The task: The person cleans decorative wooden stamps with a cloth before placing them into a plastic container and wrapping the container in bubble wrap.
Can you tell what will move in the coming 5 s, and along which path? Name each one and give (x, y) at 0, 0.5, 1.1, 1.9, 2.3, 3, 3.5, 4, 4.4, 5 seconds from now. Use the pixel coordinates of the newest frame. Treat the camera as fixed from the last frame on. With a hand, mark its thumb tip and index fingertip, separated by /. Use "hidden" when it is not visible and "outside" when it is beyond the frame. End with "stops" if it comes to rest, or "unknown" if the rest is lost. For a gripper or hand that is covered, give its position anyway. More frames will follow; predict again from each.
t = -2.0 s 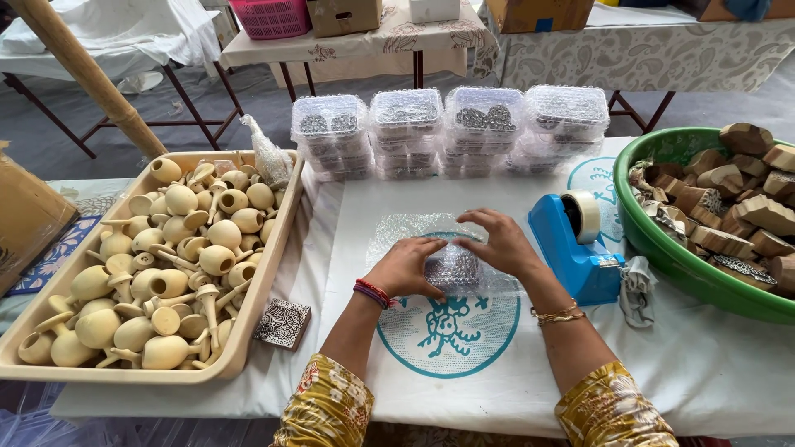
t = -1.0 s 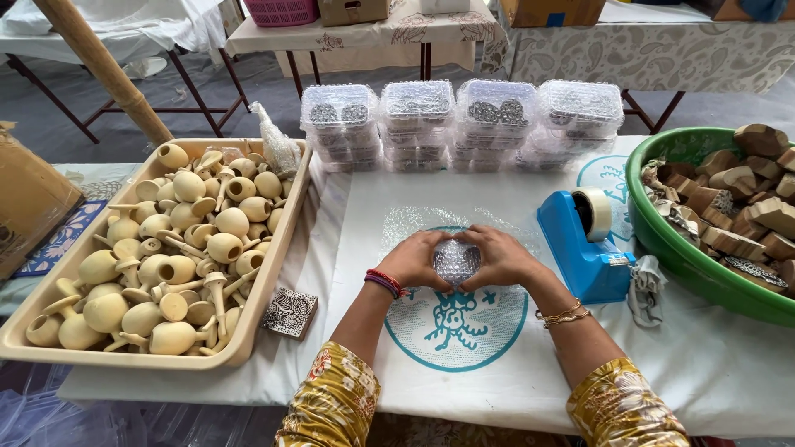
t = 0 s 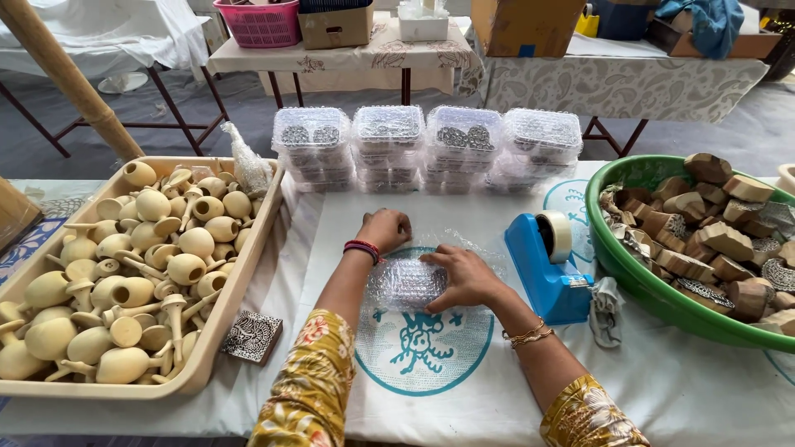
left hand: (409, 241)/(406, 229) (412, 261)/(409, 261) (405, 267)/(401, 269) (409, 302)/(408, 251) (402, 296)/(405, 277) (404, 295)/(403, 270) (405, 292)/(404, 271) (405, 294)/(402, 265) (398, 294)/(399, 272) (398, 292)/(405, 266)
right hand: (431, 317)/(425, 258) (430, 316)/(425, 260) (428, 304)/(422, 257) (426, 298)/(429, 259) (443, 257)/(434, 234) (481, 250)/(477, 253) (497, 243)/(497, 246) (424, 297)/(418, 265) stops

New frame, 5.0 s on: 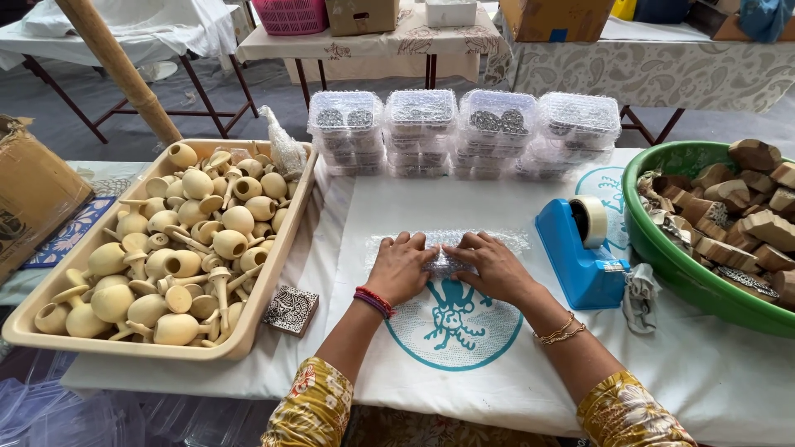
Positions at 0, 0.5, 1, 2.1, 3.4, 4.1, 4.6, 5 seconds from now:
clear plastic container with stamps: (443, 256) (444, 251) (443, 252) (449, 251) stops
left hand: (429, 273)/(436, 248) (430, 270)/(438, 248) (430, 271)/(436, 242) (430, 276)/(442, 247) (437, 264)/(437, 246) stops
right hand: (453, 277)/(444, 248) (455, 273)/(446, 247) (455, 273)/(445, 249) (455, 276)/(458, 249) (465, 260)/(469, 254) (464, 260)/(464, 258) (593, 246)/(600, 248) (610, 256)/(616, 255)

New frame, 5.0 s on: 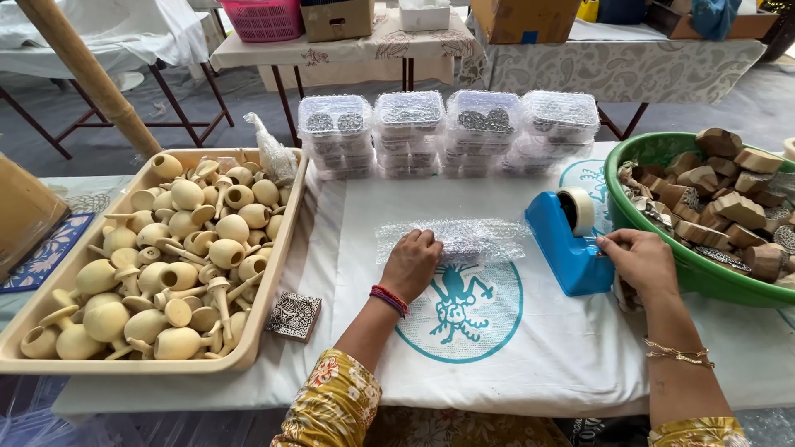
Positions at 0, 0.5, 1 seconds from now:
strip of clear tape: (594, 241) (600, 236) (608, 251)
right hand: (600, 241)/(605, 240) (611, 234)/(612, 236) (611, 263)/(613, 263)

